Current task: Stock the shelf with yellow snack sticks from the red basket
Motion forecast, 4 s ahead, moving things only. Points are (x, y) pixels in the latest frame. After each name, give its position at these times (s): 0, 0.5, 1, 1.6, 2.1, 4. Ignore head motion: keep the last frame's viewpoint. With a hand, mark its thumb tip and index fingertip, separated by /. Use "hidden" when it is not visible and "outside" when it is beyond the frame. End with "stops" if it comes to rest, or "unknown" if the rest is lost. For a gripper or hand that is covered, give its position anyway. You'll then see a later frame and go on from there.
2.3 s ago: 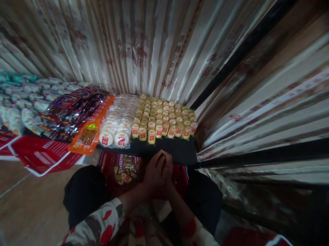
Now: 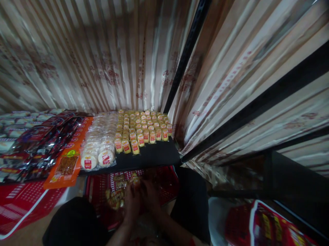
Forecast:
yellow snack stick with red label: (135, 182) (156, 161) (162, 144) (160, 139) (159, 137) (160, 136)
right hand: (143, 189)/(139, 181) (160, 167)/(159, 161) (164, 150)/(164, 143) (163, 145)/(163, 139) (163, 144)/(162, 142) unknown

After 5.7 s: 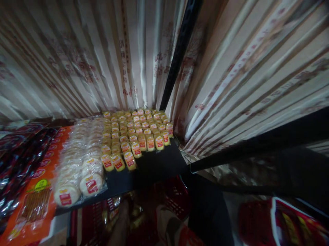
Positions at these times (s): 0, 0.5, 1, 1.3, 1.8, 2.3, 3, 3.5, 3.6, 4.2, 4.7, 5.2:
yellow snack stick with red label: hidden hidden (134, 206) (143, 202) (163, 173) (177, 152) (177, 147) (175, 142) (175, 142) (172, 137) stops

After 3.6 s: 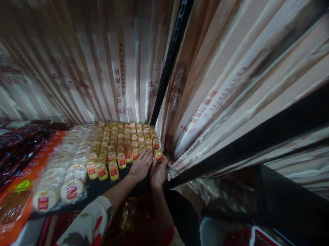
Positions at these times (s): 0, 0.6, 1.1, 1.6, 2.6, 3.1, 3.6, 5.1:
yellow snack stick with red label: (158, 156) (156, 151) stops
left hand: (150, 164)/(154, 157) (150, 164)/(153, 158) (150, 165)/(154, 157) (150, 166)/(154, 157) (150, 165)/(153, 157) (150, 165)/(153, 158) (148, 170)/(151, 164) (147, 171)/(150, 164)
right hand: (156, 158)/(161, 156) (156, 159)/(156, 154) (157, 160)/(155, 155) (156, 163)/(154, 156) (155, 162)/(154, 156) (156, 162)/(156, 156) (156, 163)/(156, 153) (155, 166)/(151, 160)

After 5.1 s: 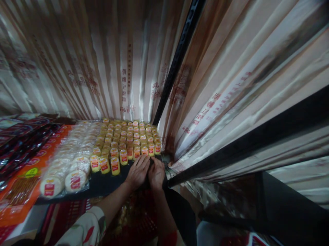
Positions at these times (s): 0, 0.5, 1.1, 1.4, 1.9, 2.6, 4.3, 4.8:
yellow snack stick with red label: (144, 151) (144, 151) (144, 151) (144, 158) (144, 152) stops
left hand: (147, 169)/(150, 163) (146, 167)/(150, 159) (146, 173)/(149, 165) (141, 179)/(144, 171) (142, 173)/(145, 165) (141, 178)/(143, 170) (93, 227)/(95, 224) (97, 217)/(99, 215)
right hand: (155, 164)/(151, 158) (153, 163)/(150, 156) (152, 167)/(148, 162) (149, 171)/(147, 164) (148, 165)/(145, 162) (146, 169)/(143, 162) unknown

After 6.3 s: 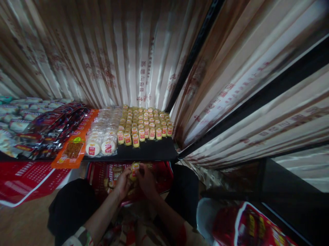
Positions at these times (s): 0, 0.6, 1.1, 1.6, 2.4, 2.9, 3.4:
yellow snack stick with red label: (134, 171) (147, 158) (159, 147) (169, 141) (173, 134) stops
left hand: (133, 172)/(135, 166) (146, 159)/(145, 157) (154, 150)/(156, 146) (166, 141)/(165, 136) (171, 134)/(171, 132) (168, 136)/(169, 133) (168, 140)/(171, 140)
right hand: (137, 170)/(138, 165) (149, 159)/(151, 153) (161, 148)/(163, 144) (171, 143)/(171, 139) (168, 146)/(171, 138) (165, 145)/(168, 138) (167, 146)/(168, 140)

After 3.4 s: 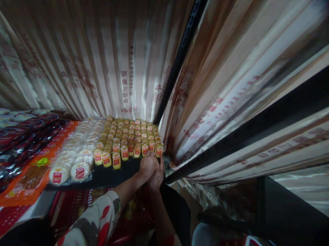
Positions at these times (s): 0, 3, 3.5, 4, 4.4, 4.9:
yellow snack stick with red label: hidden hidden (101, 201) (102, 205) (110, 195) (130, 172)
right hand: (152, 166)/(154, 158) (105, 196)/(105, 191) (104, 203)/(105, 202) (107, 212)/(107, 205) (113, 203)/(112, 196) (128, 179)/(131, 171)

